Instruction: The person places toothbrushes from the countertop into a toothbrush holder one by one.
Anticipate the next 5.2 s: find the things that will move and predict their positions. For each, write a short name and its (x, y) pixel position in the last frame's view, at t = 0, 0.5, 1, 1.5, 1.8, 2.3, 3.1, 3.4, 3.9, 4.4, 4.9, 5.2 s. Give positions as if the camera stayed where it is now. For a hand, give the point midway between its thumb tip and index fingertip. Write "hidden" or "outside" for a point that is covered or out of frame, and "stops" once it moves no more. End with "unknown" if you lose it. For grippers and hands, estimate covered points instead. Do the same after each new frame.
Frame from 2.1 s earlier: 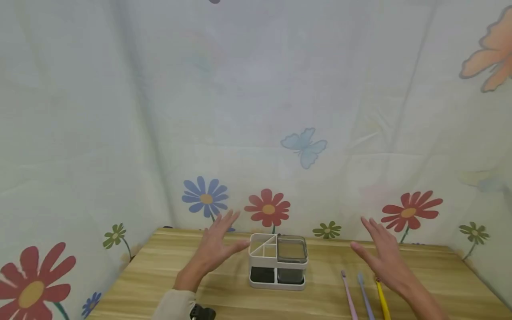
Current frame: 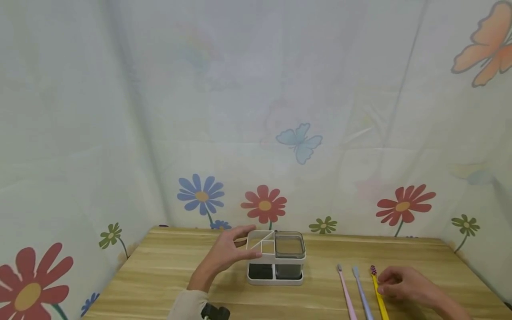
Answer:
yellow toothbrush: (380, 297) (379, 297) (384, 296) (381, 285) (374, 270) (361, 255) (329, 234) (315, 226) (299, 220) (283, 219) (276, 220) (272, 228)
right hand: (368, 279) (367, 284) (371, 285) (366, 268) (361, 251) (351, 237) (323, 217) (310, 212) (294, 205) (279, 204) (271, 207) (267, 214)

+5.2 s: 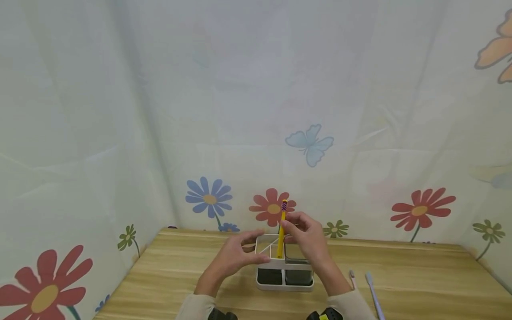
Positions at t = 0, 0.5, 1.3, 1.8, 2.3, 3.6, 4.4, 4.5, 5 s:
yellow toothbrush: (282, 233) (278, 245) (277, 251) stops
right hand: (276, 218) (272, 228) (271, 234) (269, 234) (269, 233) (324, 227) (349, 248) (351, 250) (360, 262)

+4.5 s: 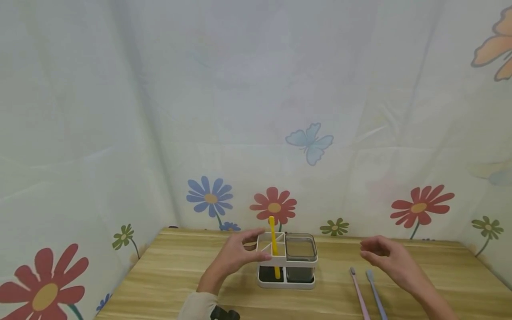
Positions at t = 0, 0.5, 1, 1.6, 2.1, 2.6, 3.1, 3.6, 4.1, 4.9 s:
light blue toothbrush: (378, 299) (378, 299) (378, 299) (378, 299) (378, 299) (375, 293) (376, 282) (372, 276) (361, 261) (333, 241)
right hand: (352, 247) (361, 259) (367, 275) (364, 284) (363, 284) (359, 279) (358, 260) (357, 249) (349, 236) (325, 220)

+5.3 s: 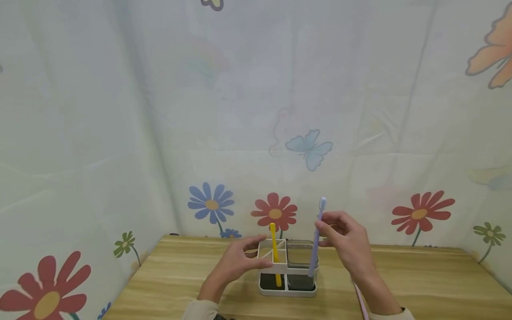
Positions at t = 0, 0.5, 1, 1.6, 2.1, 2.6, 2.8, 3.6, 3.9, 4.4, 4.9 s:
light blue toothbrush: (317, 237) (304, 230) (296, 229) (291, 229) (291, 229) (285, 240) (282, 244) (282, 252) stops
right hand: (311, 219) (300, 211) (294, 209) (289, 212) (288, 214) (279, 223) (276, 227) (277, 233) stops

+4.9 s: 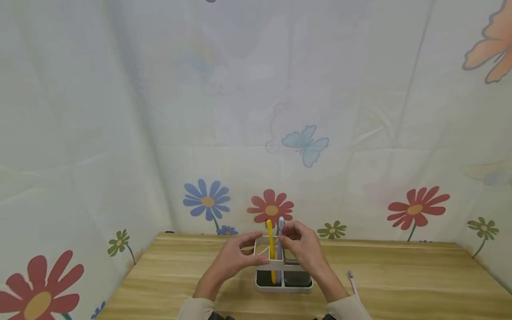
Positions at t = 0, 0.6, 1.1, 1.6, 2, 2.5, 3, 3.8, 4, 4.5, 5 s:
pink toothbrush: (355, 291) (355, 291) (355, 291) (355, 291) (355, 291) (355, 291) (355, 291) (356, 297) (356, 298) (359, 300) (360, 298)
right hand: (274, 232) (281, 227) (292, 221) (309, 224) (320, 234) (333, 249) (340, 260) (347, 278) (346, 280) (344, 284) (343, 283)

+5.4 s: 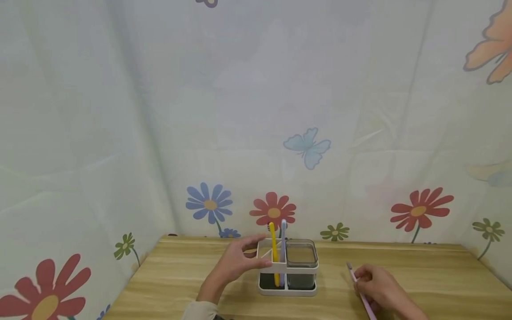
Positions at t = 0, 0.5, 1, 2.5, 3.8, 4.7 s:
pink toothbrush: (362, 295) (359, 283) (352, 266) (313, 230) (290, 236) (285, 246)
right hand: (347, 278) (344, 256) (345, 241) (313, 209) (292, 214) (283, 226)

